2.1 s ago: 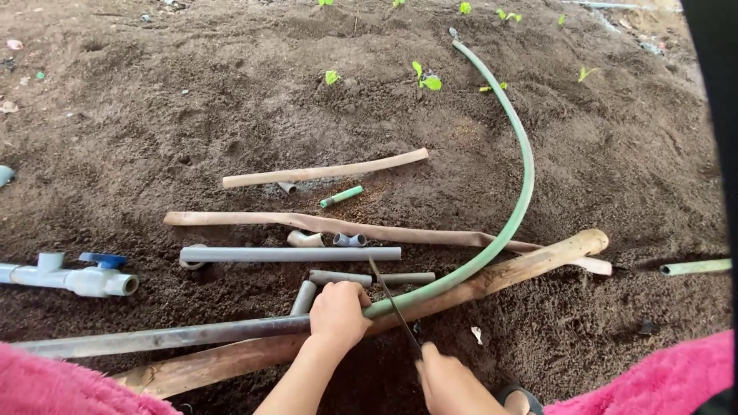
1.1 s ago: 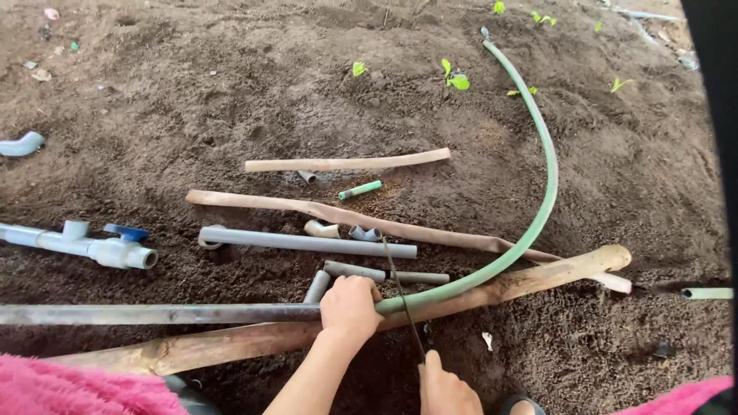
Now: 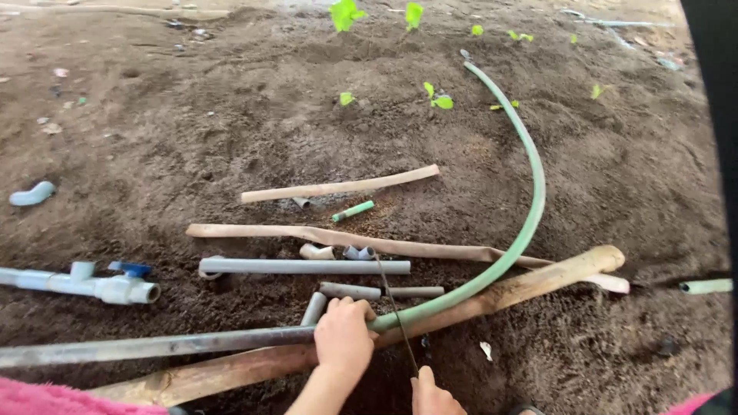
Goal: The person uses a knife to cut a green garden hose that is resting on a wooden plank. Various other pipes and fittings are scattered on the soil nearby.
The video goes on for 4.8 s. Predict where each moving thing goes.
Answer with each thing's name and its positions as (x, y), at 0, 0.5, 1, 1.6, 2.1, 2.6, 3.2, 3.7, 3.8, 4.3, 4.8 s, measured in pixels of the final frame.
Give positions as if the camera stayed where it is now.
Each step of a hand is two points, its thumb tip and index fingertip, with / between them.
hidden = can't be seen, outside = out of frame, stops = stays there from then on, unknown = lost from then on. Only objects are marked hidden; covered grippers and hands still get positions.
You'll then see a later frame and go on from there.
thin metal knife blade: (397, 314) (392, 296) (389, 310) (391, 317) (394, 314) (397, 327) (391, 318) (399, 324) (401, 331) (396, 325) (396, 324)
right hand: (414, 387)/(425, 387) (412, 357)/(420, 365) (408, 380)/(419, 387) (423, 387)/(414, 383) (411, 369)/(416, 375) (421, 394)/(426, 395) (420, 366)/(424, 379) (416, 379)/(426, 390) (416, 389)/(429, 399) (418, 382)/(421, 393) (416, 389)/(424, 402)

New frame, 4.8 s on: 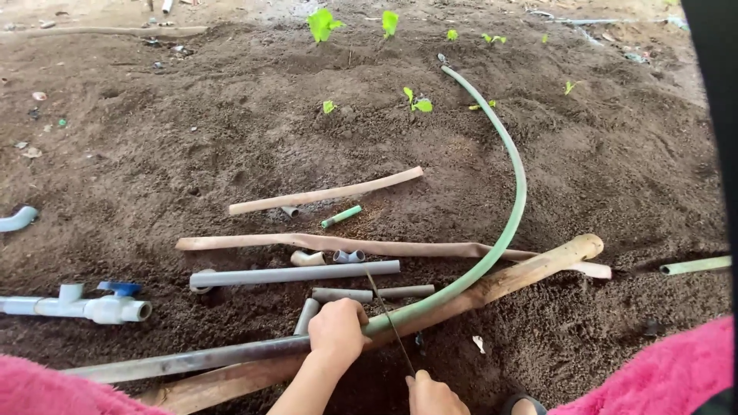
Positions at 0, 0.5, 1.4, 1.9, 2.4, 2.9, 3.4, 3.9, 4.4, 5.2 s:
thin metal knife blade: (390, 320) (390, 324) (386, 321) (382, 310) (379, 302) (379, 303) (393, 324) (391, 299) (391, 266) (369, 284)
long green and grey hose: (459, 285) (461, 283) (451, 284) (452, 287) (451, 287) (454, 290) (446, 287) (453, 279) (453, 284) (442, 265)
left hand: (361, 345)/(361, 329) (362, 336)/(360, 325) (354, 337)/(356, 324) (356, 340)/(359, 324) (357, 338)/(356, 324) (360, 343)/(359, 329) (354, 335)/(345, 321) (359, 325)/(354, 316) (355, 329)/(357, 326) (342, 307)/(342, 302)
right hand: (410, 384)/(419, 397) (407, 385)/(415, 398) (403, 370)/(416, 392) (399, 361)/(406, 380) (397, 357)/(404, 378) (395, 359)/(402, 377) (429, 374)/outside (427, 343)/(427, 371) (393, 318)/(399, 341) (390, 346)/(388, 356)

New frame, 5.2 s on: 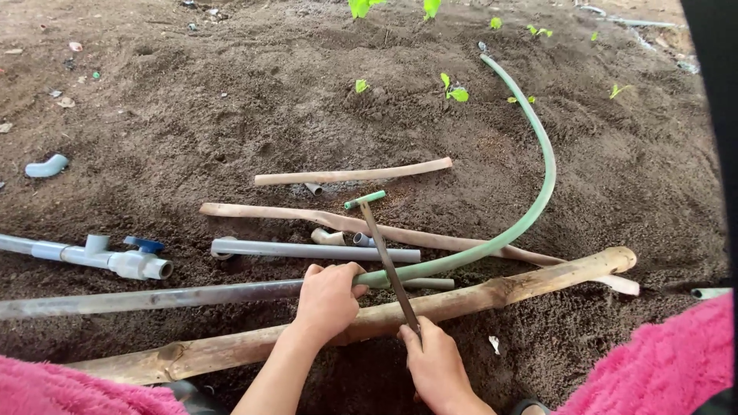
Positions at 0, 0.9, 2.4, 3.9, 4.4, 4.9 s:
thin metal knife blade: (390, 267) (398, 291) (393, 291) (391, 279) (389, 283) (389, 285)
long green and grey hose: (466, 257) (468, 273) (471, 279) (472, 284) (468, 278) (465, 277)
left hand: (360, 288)/(360, 283) (362, 319)/(356, 305) (372, 322)/(368, 311) (370, 323)/(367, 311) (368, 320)/(364, 307) (369, 317)/(362, 306)
right hand: (406, 331)/(402, 341) (417, 353)/(420, 355) (410, 346)/(415, 349) (402, 339)/(410, 329) (409, 345)/(414, 344) (403, 346)/(410, 346)

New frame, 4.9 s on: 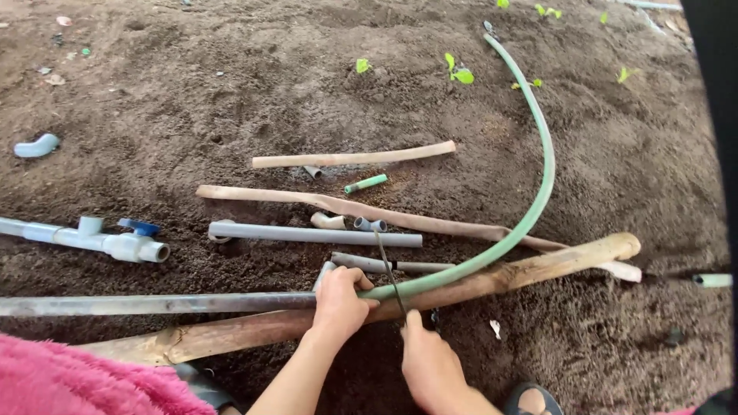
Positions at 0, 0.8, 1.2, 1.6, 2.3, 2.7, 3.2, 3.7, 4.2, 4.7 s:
thin metal knife blade: (391, 274) (394, 267) (389, 264) (388, 260) (392, 290) (390, 273) (388, 272) (391, 279) (392, 289) (391, 289)
right hand: (406, 335)/(413, 335) (404, 318)/(411, 322) (401, 315)/(409, 320) (399, 312)/(407, 315) (408, 359)/(417, 359) (403, 334)/(411, 334) (398, 329)/(408, 330) (403, 336)/(411, 330) (407, 353)/(416, 359) (407, 355)/(415, 362)

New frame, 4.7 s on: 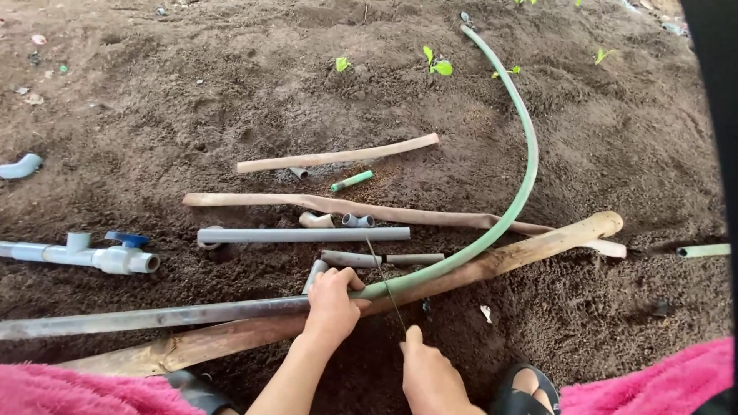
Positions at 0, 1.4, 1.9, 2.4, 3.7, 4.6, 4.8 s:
thin metal knife blade: (386, 285) (392, 284) (391, 287) (394, 288) (387, 262) (387, 268) (391, 280)
right hand: (405, 349)/(413, 355) (409, 348)/(416, 355) (410, 355)/(418, 359) (412, 359)/(423, 365) (398, 309)/(406, 317) (402, 311)/(410, 319) (409, 342)/(417, 344)

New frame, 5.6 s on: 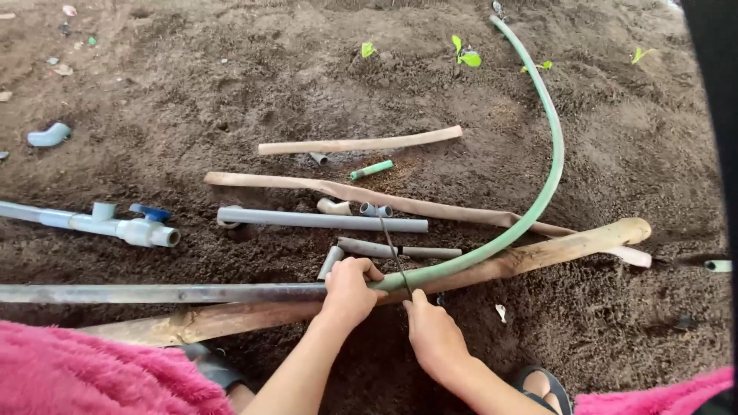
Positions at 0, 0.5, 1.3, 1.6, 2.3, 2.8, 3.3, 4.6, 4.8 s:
thin metal knife blade: (395, 256) (395, 257) (402, 277) (400, 269) (396, 260) (431, 253) (419, 235) (411, 237) (402, 248)
long green and grey hose: (477, 255) (478, 257) (474, 256) (478, 257) (474, 255) (469, 252) (471, 229) stops
left hand: (380, 298)/(376, 285) (379, 300)/(376, 289) (376, 299)/(373, 285) (378, 297)/(373, 285) (377, 300)/(374, 284) (374, 285)/(368, 272) (368, 249)/(362, 238) stops
right hand: (408, 306)/(416, 316) (408, 309)/(415, 318) (421, 345)/(430, 337) (415, 338)/(424, 328) (410, 317)/(419, 321) (435, 322)/(434, 322) (430, 311)/(422, 322) (419, 316)/(414, 326) (413, 328)/(413, 337)

